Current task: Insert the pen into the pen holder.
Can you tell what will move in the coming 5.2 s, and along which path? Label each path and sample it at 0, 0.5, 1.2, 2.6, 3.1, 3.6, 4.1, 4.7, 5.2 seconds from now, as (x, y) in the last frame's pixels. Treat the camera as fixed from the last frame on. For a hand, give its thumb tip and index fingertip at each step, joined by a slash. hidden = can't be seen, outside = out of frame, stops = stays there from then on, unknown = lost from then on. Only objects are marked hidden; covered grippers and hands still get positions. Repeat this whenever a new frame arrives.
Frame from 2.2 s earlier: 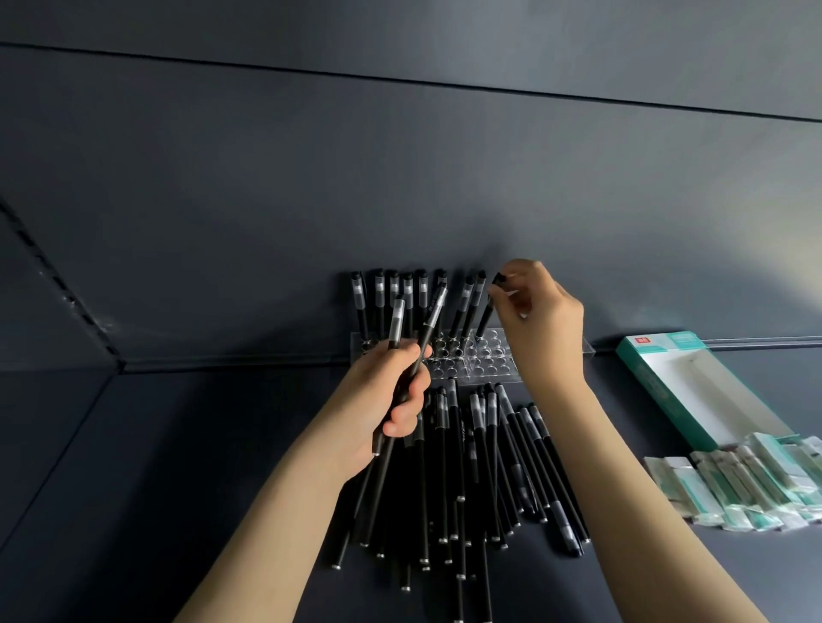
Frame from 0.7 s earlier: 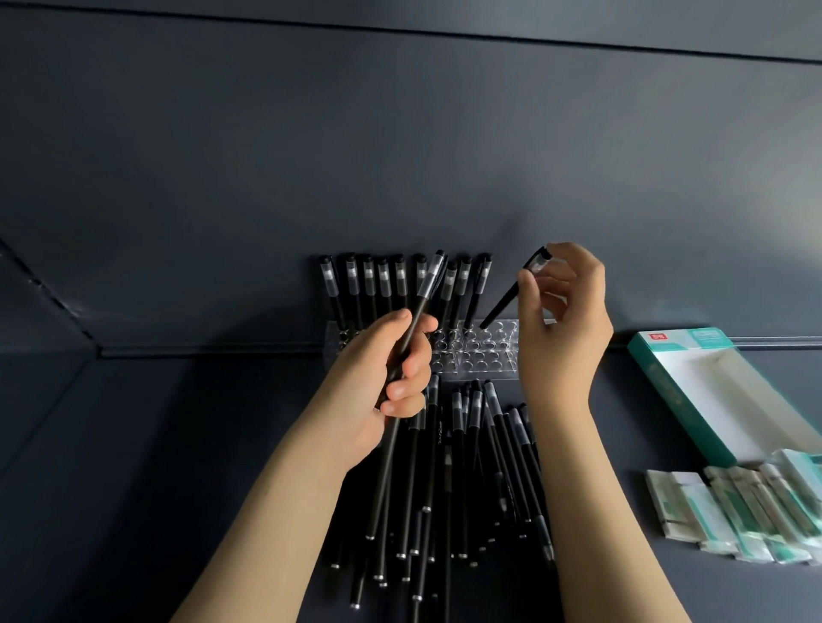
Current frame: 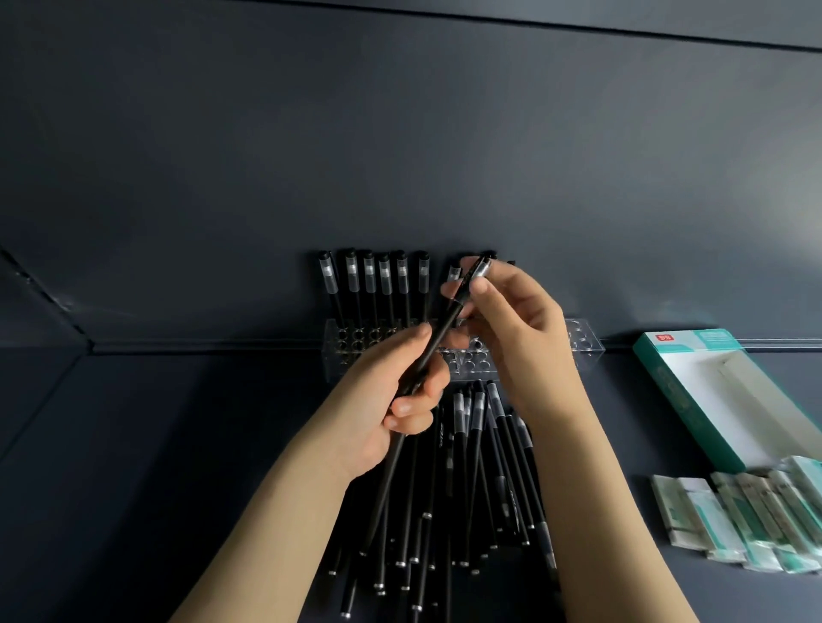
black gel pen: (443, 328) (566, 293) (517, 296) (510, 294) stops
black gel pen: hidden (410, 418) (422, 386) (539, 295) (531, 292) (524, 289) stops
bunch of black pens: hidden hidden hidden hidden hidden (348, 448) (378, 452) (344, 416) (384, 409)
left hand: (434, 330)/(472, 347) (414, 353)/(430, 313) (433, 311)/(433, 278) (468, 333)/(455, 308) (392, 420)/(348, 395) (412, 469)/(339, 429) (405, 479)/(352, 443) (346, 438)/(311, 471) (413, 440)/(404, 462)
right hand: (475, 282)/(463, 278) (619, 279)/(641, 269) (533, 270)/(541, 247) (534, 305)/(543, 298) (527, 304)/(536, 298) (423, 425)/(419, 404) (439, 445)/(428, 418) (444, 430)/(434, 400) (458, 363)/(450, 346)

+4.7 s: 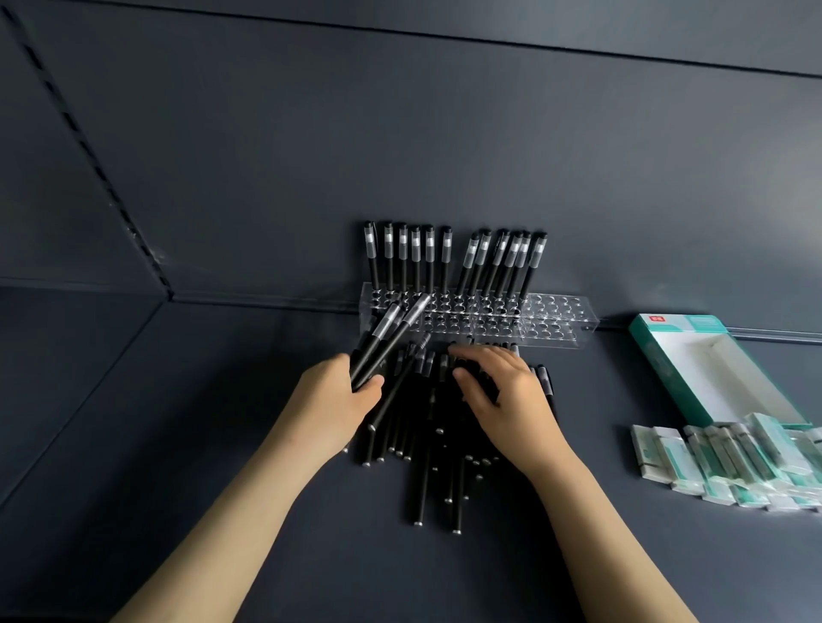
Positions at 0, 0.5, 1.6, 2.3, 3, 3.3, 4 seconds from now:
bunch of black pens: (376, 353) (411, 342) (465, 296) (462, 293) stops
black gel pen: hidden (456, 309) (591, 279) (556, 263) (543, 261) stops
black gel pen: hidden hidden hidden hidden (486, 325) (577, 292) (580, 264)
left hand: (377, 370)/(349, 393) (432, 366)/(424, 384) (486, 315)/(480, 335) (486, 315)/(496, 327) (496, 318)/(495, 322) (480, 307)/(486, 305) (483, 317)/(498, 318)
right hand: (456, 370)/(450, 348) (471, 305)/(466, 296) (638, 272)/(648, 271) (572, 246)/(581, 228) (518, 288)/(519, 292) (628, 274)/(635, 280) (605, 242)/(616, 229)

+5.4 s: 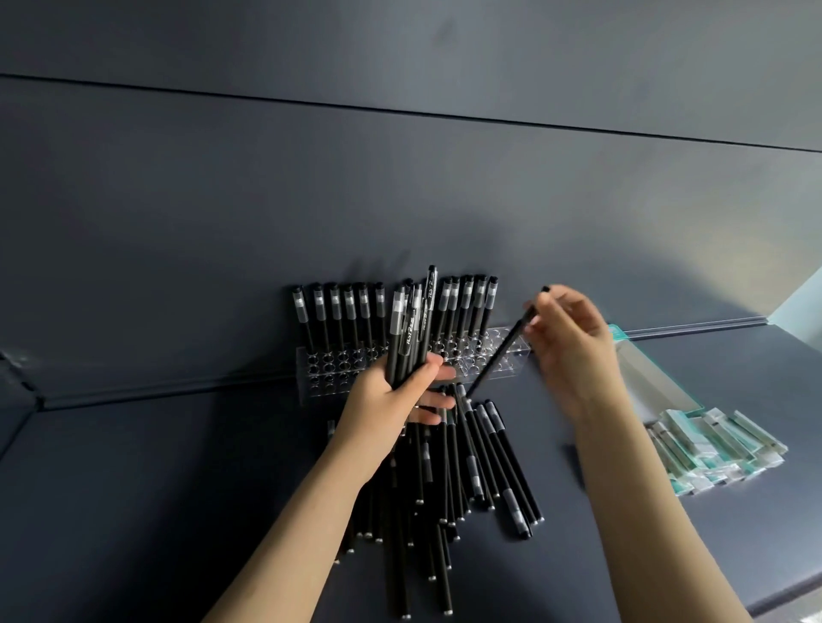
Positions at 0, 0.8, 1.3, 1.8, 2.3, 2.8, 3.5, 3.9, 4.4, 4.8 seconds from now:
bunch of black pens: (406, 347) (407, 353) (405, 350) (420, 358) (410, 355) (398, 346) (318, 365) (236, 376) (227, 370) (208, 369)
black gel pen: (506, 344) (512, 306) (499, 307) stops
black gel pen: hidden hidden (459, 327) (481, 342) (547, 301) (513, 312) (510, 305) stops
black gel pen: hidden hidden hidden hidden hidden hidden (371, 374) (343, 325) (315, 331) (309, 328)
black gel pen: hidden hidden hidden hidden hidden hidden hidden (269, 345) (288, 337) (270, 330)
black gel pen: hidden hidden hidden hidden hidden hidden hidden (218, 361) (206, 356) (183, 352)
left hand: (435, 362)/(440, 361) (432, 369)/(427, 373) (435, 368)/(437, 373) (448, 373)/(459, 388) (435, 368)/(437, 375) (424, 360)/(424, 381) (348, 380)/(359, 385) (251, 380)/(274, 387) (251, 379)/(263, 375) (240, 369)/(243, 374)
right hand: (537, 299)/(545, 296) (520, 274)/(538, 272) (513, 281)/(515, 280) (497, 312)/(508, 297) (576, 277)/(593, 270) (527, 290)/(526, 279) (399, 327)/(406, 321) (369, 286)/(384, 288) (312, 299)/(322, 291) (306, 300)/(304, 292)

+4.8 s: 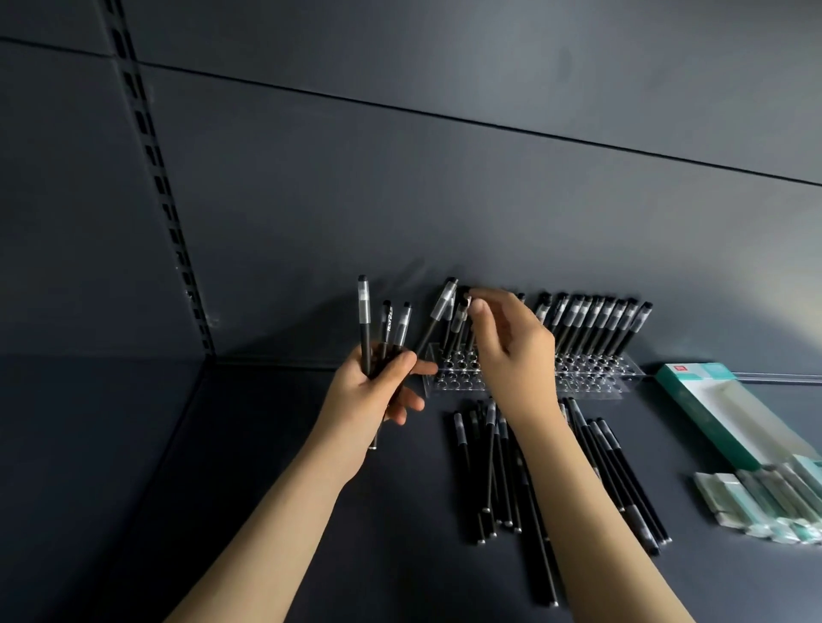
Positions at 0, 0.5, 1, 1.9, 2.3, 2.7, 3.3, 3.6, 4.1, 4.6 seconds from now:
bunch of black pens: (383, 349) (394, 352) (396, 351) (433, 359) (411, 360) (410, 359) (414, 362) (411, 362) hidden hidden
black gel pen: (433, 322) (479, 329) (494, 324) (475, 327) (467, 328) stops
black gel pen: hidden hidden hidden (459, 354) (510, 354) (524, 335) (486, 327) (479, 327) stops
black gel pen: hidden hidden hidden hidden (424, 348) (422, 347) (441, 348) (439, 347) (457, 356) (537, 331)
black gel pen: (365, 331) (381, 340) (384, 341) (418, 337) (393, 347) (394, 347) (394, 348) (391, 347) (408, 351) (405, 346)
left hand: (411, 353)/(409, 358) (413, 359)/(419, 365) (403, 355)/(421, 373) (451, 357)/(460, 370) (431, 362)/(444, 362) (421, 365)/(434, 371) (433, 365)/(442, 368) (431, 363)/(437, 370) (447, 368)/(453, 375) (409, 357)/(416, 373)
right hand: (478, 299)/(471, 293) (516, 302)/(535, 292) (517, 307)/(532, 288) (490, 325)/(480, 306) (553, 311)/(568, 304) (552, 309)/(578, 309) (499, 313)/(507, 294) (495, 322)/(494, 294) (474, 336)/(478, 320) (573, 312)/(602, 310)

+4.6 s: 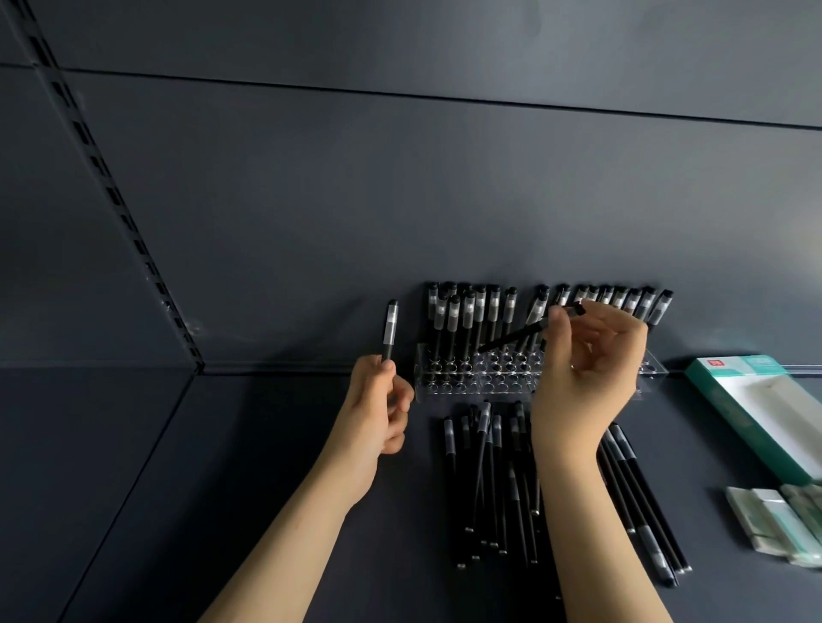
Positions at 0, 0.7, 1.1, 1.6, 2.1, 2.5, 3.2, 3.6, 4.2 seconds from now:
black gel pen: (527, 330) (488, 331) stops
black gel pen: (387, 349) (407, 346) (436, 349) (532, 326) (531, 322) (513, 327) (500, 327) stops
left hand: (389, 362)/(395, 379) (392, 366)/(417, 358) (417, 373)/(438, 363) (429, 392)/(434, 356) (440, 411)/(438, 363) (439, 408)/(440, 364) (506, 453)/(439, 412) (516, 461)/(438, 423) (481, 504)/(430, 502)
right hand: (563, 309)/(593, 307) (500, 315)/(509, 289) (479, 322)/(482, 295) (581, 305)/(595, 290) (558, 309)/(569, 288) (528, 306)/(536, 282) (530, 448)/(523, 408) (567, 464)/(555, 454) (569, 462)/(555, 451)

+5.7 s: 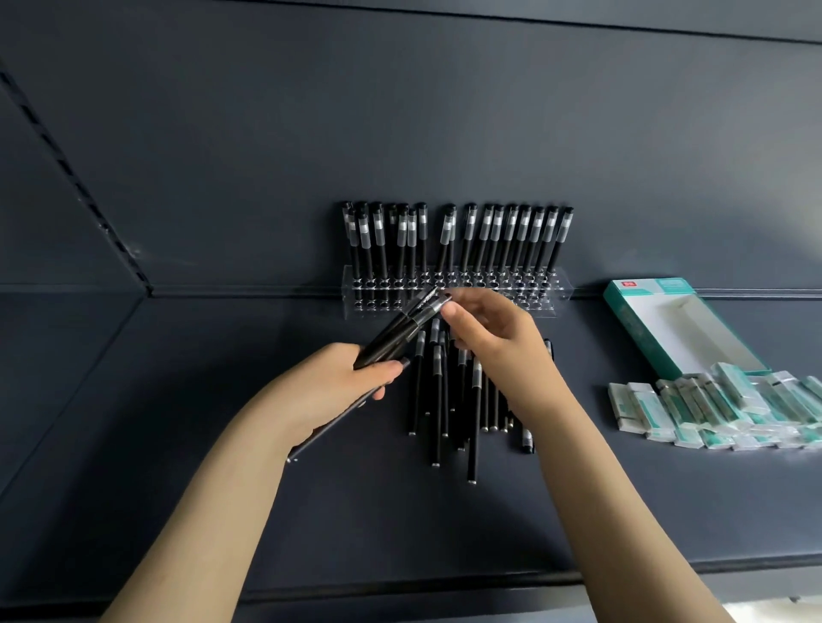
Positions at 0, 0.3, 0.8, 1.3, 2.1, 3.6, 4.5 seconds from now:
bunch of black pens: (381, 349) (397, 332) (370, 284) (364, 272) stops
black gel pen: (408, 330) (422, 311) (500, 227) (436, 242) (437, 237) (437, 237) hidden
black gel pen: hidden hidden (358, 349) (359, 338) (362, 341) (449, 241) hidden
left hand: (402, 358)/(380, 394) (421, 345)/(396, 375) (386, 299)/(393, 315) (380, 287)/(390, 303) (382, 284)/(394, 307) (379, 289)/(389, 306) (385, 290)/(396, 307)
right hand: (442, 307)/(440, 298) (447, 286)/(464, 276) (548, 207)/(566, 203) (455, 214)/(461, 204) (406, 271)/(401, 272) (461, 218)/(461, 206) (422, 245)/(423, 235)

